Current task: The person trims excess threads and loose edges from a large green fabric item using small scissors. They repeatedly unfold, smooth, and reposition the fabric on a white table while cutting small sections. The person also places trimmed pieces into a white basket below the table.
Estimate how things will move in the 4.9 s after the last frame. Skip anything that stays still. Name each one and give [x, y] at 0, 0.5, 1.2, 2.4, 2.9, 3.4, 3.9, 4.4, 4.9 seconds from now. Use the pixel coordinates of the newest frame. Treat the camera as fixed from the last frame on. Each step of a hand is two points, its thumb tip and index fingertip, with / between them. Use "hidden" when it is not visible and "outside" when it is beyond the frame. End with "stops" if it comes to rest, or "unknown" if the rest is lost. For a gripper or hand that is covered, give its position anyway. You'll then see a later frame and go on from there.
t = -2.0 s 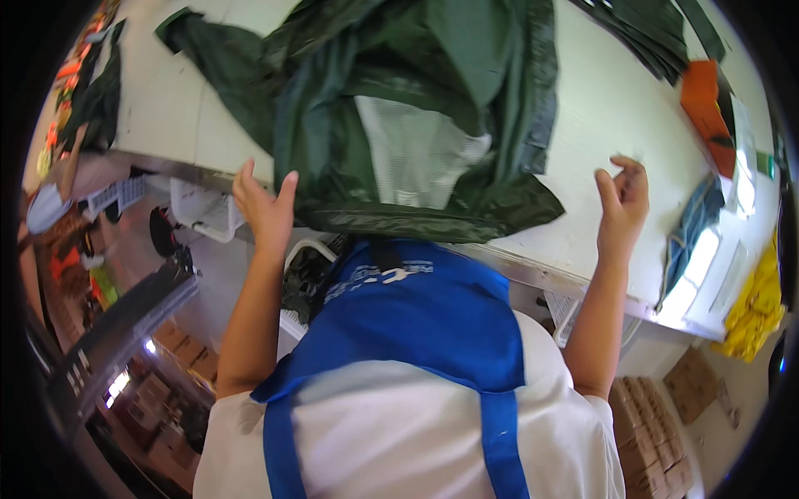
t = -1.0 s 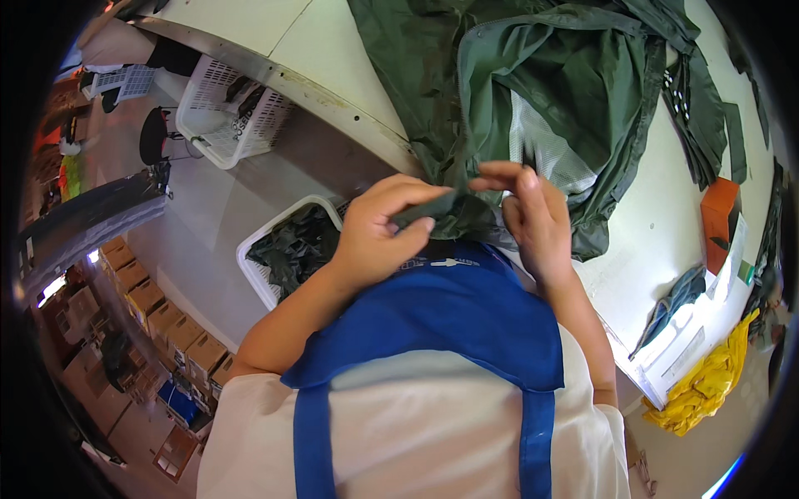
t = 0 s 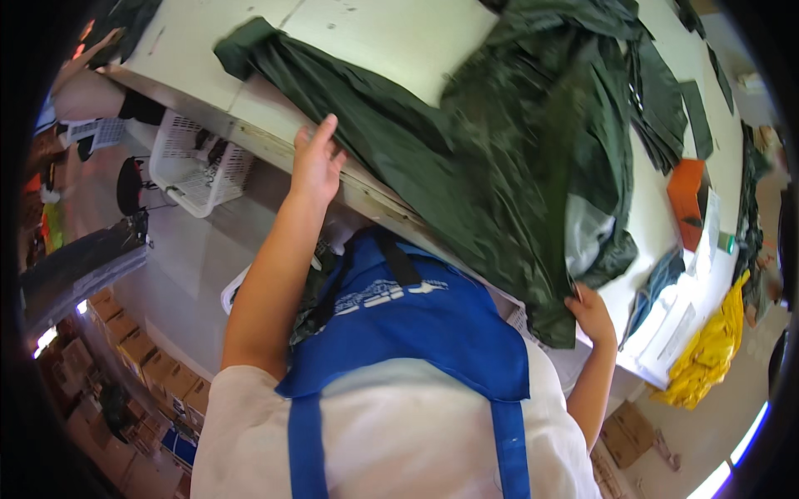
dark green rain jacket: [531, 143] [547, 131] [583, 135] [589, 151] [587, 149] [591, 149] [596, 150] [604, 157] [599, 166]
small thread snips: [574, 289] hidden hidden [604, 228] [593, 240] [561, 284] [580, 271] [597, 294] [611, 306]
left hand: [332, 120]/[324, 117] [351, 118]/[333, 64] [442, 139]/[487, 137] [532, 224]/[535, 194] [530, 238]/[528, 206] [512, 199]/[529, 182] [496, 199]/[522, 182] [557, 252]/[559, 231] [551, 266]/[566, 272]
right hand: [570, 301]/[571, 296] [597, 208]/[580, 196] [554, 148]/[535, 122] [606, 250]/[629, 214] [599, 262]/[622, 228] [572, 270]/[580, 259] [557, 272]/[596, 240] [571, 287]/[617, 257] [587, 316]/[636, 291]

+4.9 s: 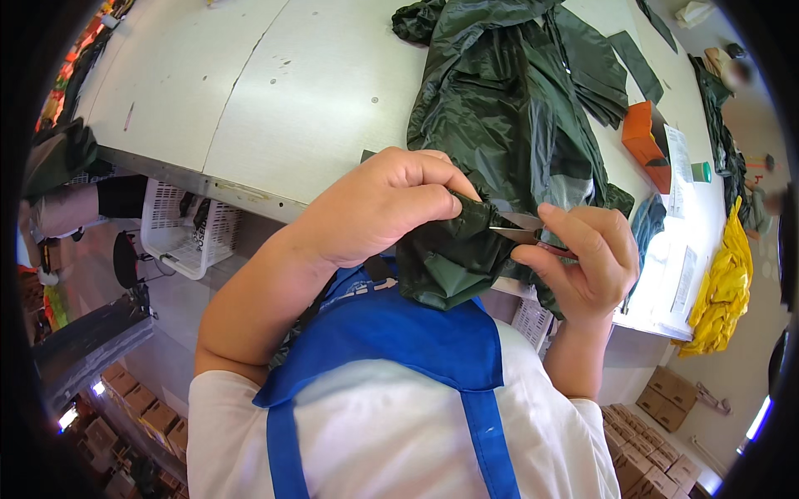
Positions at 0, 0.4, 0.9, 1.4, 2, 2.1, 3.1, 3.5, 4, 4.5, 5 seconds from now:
dark green rain jacket: [499, 125] [502, 130] [491, 141] [479, 141] [469, 137] [469, 135] [484, 123] [498, 119] [502, 114] [502, 114] [488, 117]
small thread snips: [531, 233] [515, 232] [539, 188] [584, 187] [542, 137] [547, 145] [558, 209] [538, 207] [563, 184] [552, 187] [564, 172]
left hand: [450, 212]/[473, 216] [453, 221]/[476, 224] [193, 219]/[198, 199] [367, 206]/[355, 203] [395, 113]/[394, 91] [386, 116]/[382, 95] [426, 157]/[430, 152] [486, 187]/[520, 146] [514, 176]/[524, 168] [510, 173]/[522, 166] [446, 40]/[455, 23]
right hand: [512, 252]/[550, 209] [500, 255]/[534, 219] [531, 184]/[528, 179] [563, 182]/[563, 191] [535, 137]/[530, 128] [537, 143]/[534, 135] [550, 192]/[551, 188] [527, 193]/[532, 181] [552, 186]/[563, 175] [543, 188]/[553, 178] [551, 170]/[553, 180]

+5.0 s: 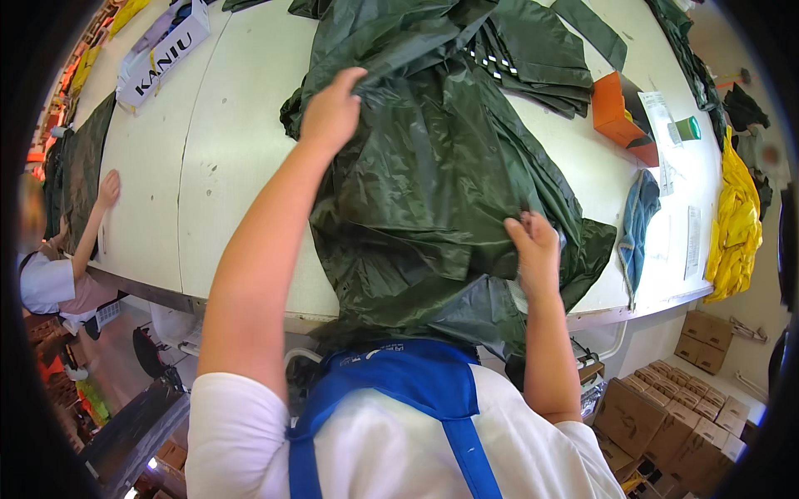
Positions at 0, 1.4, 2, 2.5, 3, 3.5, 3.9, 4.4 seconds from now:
dark green rain jacket: [424, 181] [376, 181] [340, 211] [347, 219] [330, 208] [316, 208] [316, 227] [306, 213]
small thread snips: [527, 218] [440, 339] [486, 255] [573, 224] [401, 142] [473, 203] [456, 171] hidden
left hand: [357, 97]/[361, 71] [413, 142]/[397, 132] [275, 185]/[285, 172] [291, 251]/[265, 212] [312, 204]/[299, 198] [316, 270]/[312, 272] [257, 288]/[264, 282] [399, 180]/[392, 143]
right hand: [510, 220]/[515, 230] [439, 347]/[439, 339] [474, 264]/[480, 257] [565, 236]/[564, 234] [407, 148]/[395, 136] [459, 195]/[448, 192] [443, 177]/[458, 174] [467, 148]/[472, 122]

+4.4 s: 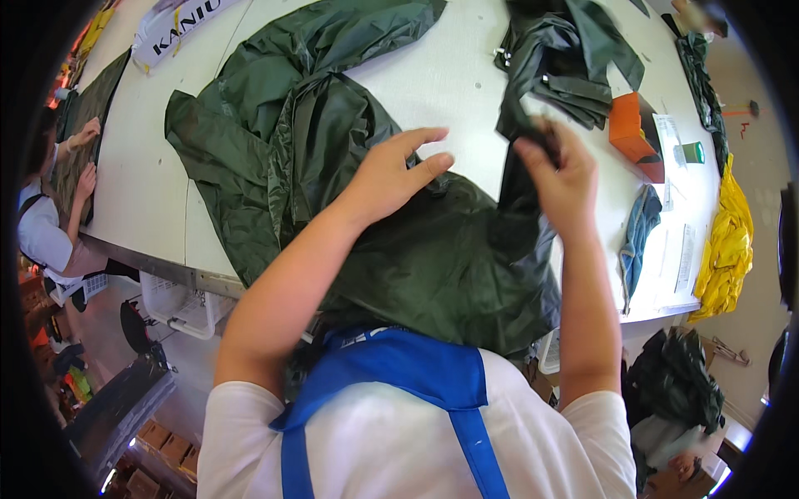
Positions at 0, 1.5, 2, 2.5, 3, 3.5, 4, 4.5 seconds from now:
dark green rain jacket: [350, 187] [318, 246] [316, 276] [320, 272] [319, 273] [323, 273] [316, 238] [361, 192]
small thread snips: hidden [576, 202] [484, 290] [480, 297] [476, 300] [473, 297] [482, 220] hidden
left hand: [453, 165]/[441, 128] [393, 308]/[403, 271] [397, 302]/[412, 282] [406, 311]/[424, 298] [411, 307]/[427, 293] [415, 315]/[432, 298] [420, 319]/[433, 305] [398, 249]/[386, 218]
right hand: [521, 144]/[527, 120] [534, 224]/[545, 180] [481, 297]/[489, 273] [474, 309]/[483, 277] [472, 311]/[480, 279] [468, 313]/[472, 279] [476, 292]/[481, 217] [726, 124]/[726, 107]

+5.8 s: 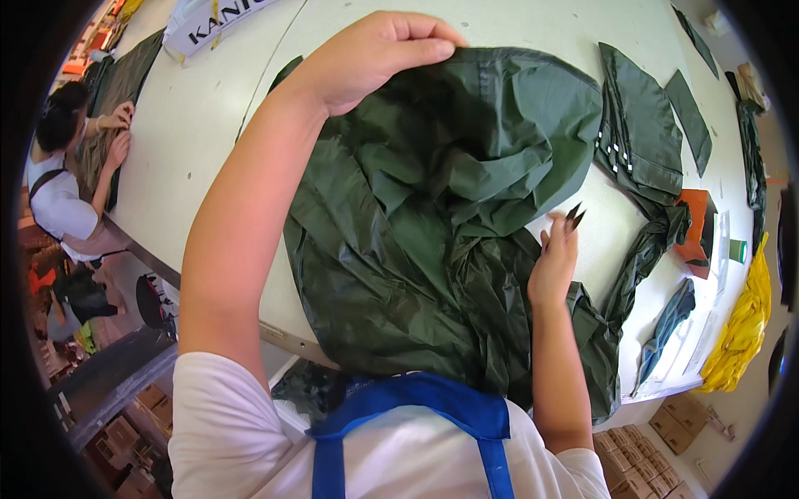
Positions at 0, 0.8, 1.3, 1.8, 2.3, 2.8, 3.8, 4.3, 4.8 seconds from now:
dark green rain jacket: [437, 237] [414, 224] [378, 229] [372, 300] [386, 330] [398, 327] [396, 334] [395, 338] [418, 276]
small thread snips: [572, 220] [516, 169] [452, 122] [444, 199] [404, 337] [489, 290] [416, 257] [416, 256] [568, 171]
left hand: [444, 51]/[460, 55] [353, 83]/[352, 67] [303, 95]/[324, 85] [327, 223]/[335, 199] [342, 255]/[309, 235] [323, 262]/[285, 255] [323, 269]/[299, 252] [326, 255]/[303, 239] [247, 108]/[235, 100]
right hand: [558, 221]/[554, 208] [460, 178]/[456, 170] [412, 135]/[414, 109] [396, 172]/[384, 155] [396, 266]/[381, 268] [449, 295]/[481, 243] [414, 271]/[431, 255] [420, 262]/[430, 255] [546, 182]/[565, 162]

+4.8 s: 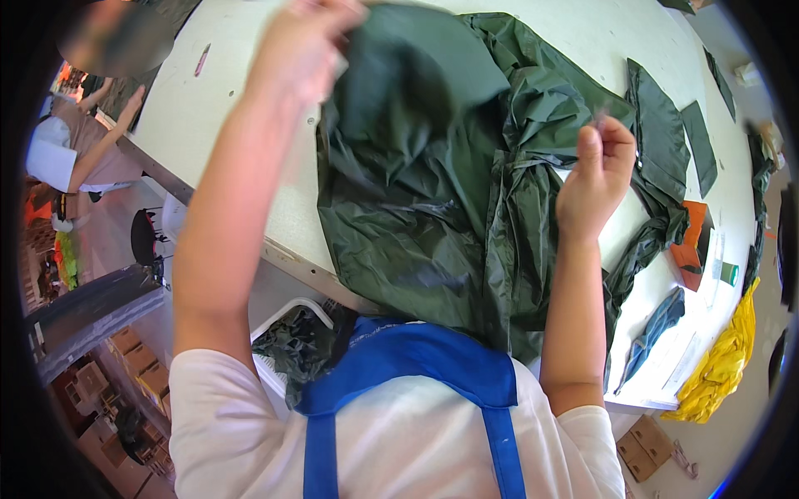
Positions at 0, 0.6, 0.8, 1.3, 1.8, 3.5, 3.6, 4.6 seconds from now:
dark green rain jacket: [468, 187] [478, 188] [478, 189] [473, 183] [468, 192] [457, 256] [460, 258] [468, 279]
small thread snips: [599, 121] [544, 161] [533, 164] [574, 182] [565, 213] [524, 256] [540, 250] [527, 290]
left hand: [360, 11]/[348, 3] [510, 181]/[506, 182] [489, 178]/[484, 171] [501, 189]/[501, 185] [524, 230]/[523, 221] [453, 257]/[452, 257] [456, 260]/[455, 261] [468, 302]/[471, 305]
right hand: [583, 125]/[597, 116] [537, 155]/[537, 148] [506, 169]/[539, 162] [541, 186]/[548, 165] [542, 230]/[529, 207] [489, 277]/[486, 253] [497, 275]/[495, 249] [505, 298]/[516, 281]

